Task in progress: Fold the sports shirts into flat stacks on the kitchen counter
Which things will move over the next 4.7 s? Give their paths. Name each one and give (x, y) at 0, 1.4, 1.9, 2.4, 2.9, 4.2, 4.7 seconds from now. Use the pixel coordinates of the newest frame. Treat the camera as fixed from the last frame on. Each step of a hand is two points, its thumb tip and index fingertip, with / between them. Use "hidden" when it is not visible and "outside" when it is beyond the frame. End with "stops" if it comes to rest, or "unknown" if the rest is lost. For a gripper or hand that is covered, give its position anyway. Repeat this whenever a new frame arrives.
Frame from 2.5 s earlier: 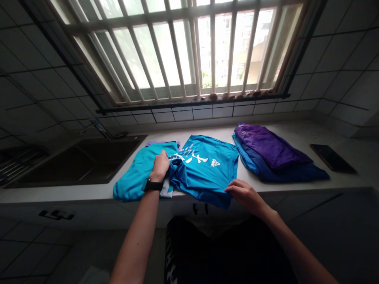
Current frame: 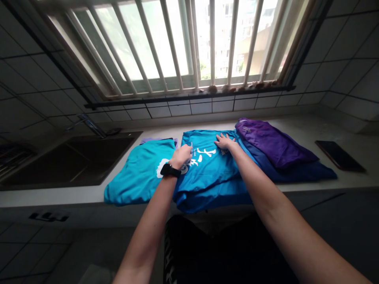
blue sports shirt with white print: (210, 170) (216, 174) (215, 172) (213, 176) (209, 163) (208, 164) (206, 180)
left hand: (193, 154)/(193, 153) (178, 201)/(195, 195) (186, 195)/(192, 186) (175, 174)/(175, 170) (196, 164)/(197, 156) (201, 168)/(193, 162) (217, 186)/(211, 172)
right hand: (214, 141)/(216, 135) (249, 196)/(232, 191) (237, 208)/(226, 198) (246, 169)/(238, 161) (217, 167)/(212, 158) (214, 155)/(217, 146) (209, 154)/(209, 143)

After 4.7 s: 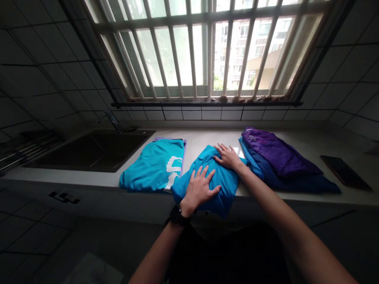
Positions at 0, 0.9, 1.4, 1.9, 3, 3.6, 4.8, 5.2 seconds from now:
blue sports shirt with white print: (210, 177) (174, 168) (155, 165) stops
purple sports shirt with striped sleeve: (278, 153) (278, 153) (278, 153) (278, 153) (252, 143) (207, 168) (215, 163) (216, 161)
left hand: (220, 187)/(215, 173) (170, 180)/(168, 170) (160, 168)/(159, 160) (166, 168)/(162, 160) (168, 164)/(160, 159) (167, 166)/(160, 160) (196, 143)/(196, 146) (195, 141)/(194, 144)
right hand: (215, 157)/(216, 147) (182, 143)/(182, 140) (160, 160)/(163, 151) (165, 156)/(168, 150) (243, 134)/(241, 138) (218, 157)/(215, 155) (219, 154)/(220, 149) (224, 143)/(227, 142)

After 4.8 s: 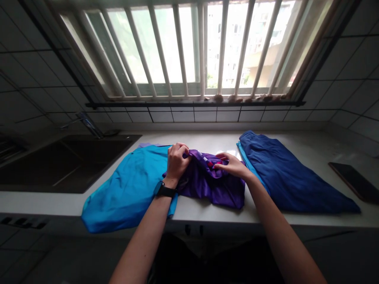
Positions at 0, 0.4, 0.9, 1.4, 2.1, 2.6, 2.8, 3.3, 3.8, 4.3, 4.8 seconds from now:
purple sports shirt with striped sleeve: (210, 179) (211, 179) (211, 181) (211, 171) (208, 194) (212, 207) (221, 216) (219, 220) (218, 221) (231, 253) (212, 227)
left hand: (188, 152)/(188, 156) (186, 149)/(186, 154) (195, 168)/(200, 171) (181, 152)/(179, 148) (201, 174)/(197, 173) (203, 187)/(207, 178) (204, 192)/(211, 180) (205, 191)/(213, 177) (208, 183)/(210, 180) (173, 254)/(178, 222) (174, 185)/(172, 187)
right hand: (216, 165)/(216, 158) (222, 153)/(225, 150) (224, 154)/(227, 150) (242, 145)/(247, 143) (227, 157)/(227, 169) (224, 194)/(211, 183) (233, 189)/(221, 182) (229, 195)/(220, 188) (225, 186)/(218, 166) (283, 194)/(274, 192) (254, 187)/(249, 182)

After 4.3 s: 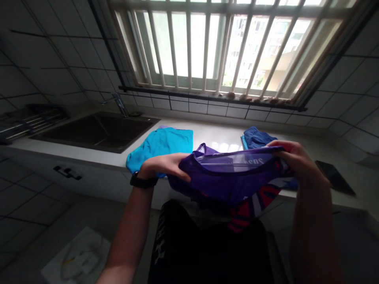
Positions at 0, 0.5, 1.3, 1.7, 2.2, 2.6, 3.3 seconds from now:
purple sports shirt with striped sleeve: (228, 181) (216, 177) (217, 169) (214, 169) (216, 166) (215, 163) (221, 157)
left hand: (193, 180)/(194, 171) (192, 150)/(188, 155) (197, 146)/(196, 141) (186, 140)/(191, 137) (183, 153)/(183, 149) (177, 132)/(178, 127) (192, 148)/(196, 146)
right hand: (263, 155)/(260, 158) (248, 156)/(245, 157) (221, 149)/(223, 144) (223, 147)/(223, 141) (223, 143)/(222, 139) (214, 152)/(217, 147) (214, 183)/(218, 178)

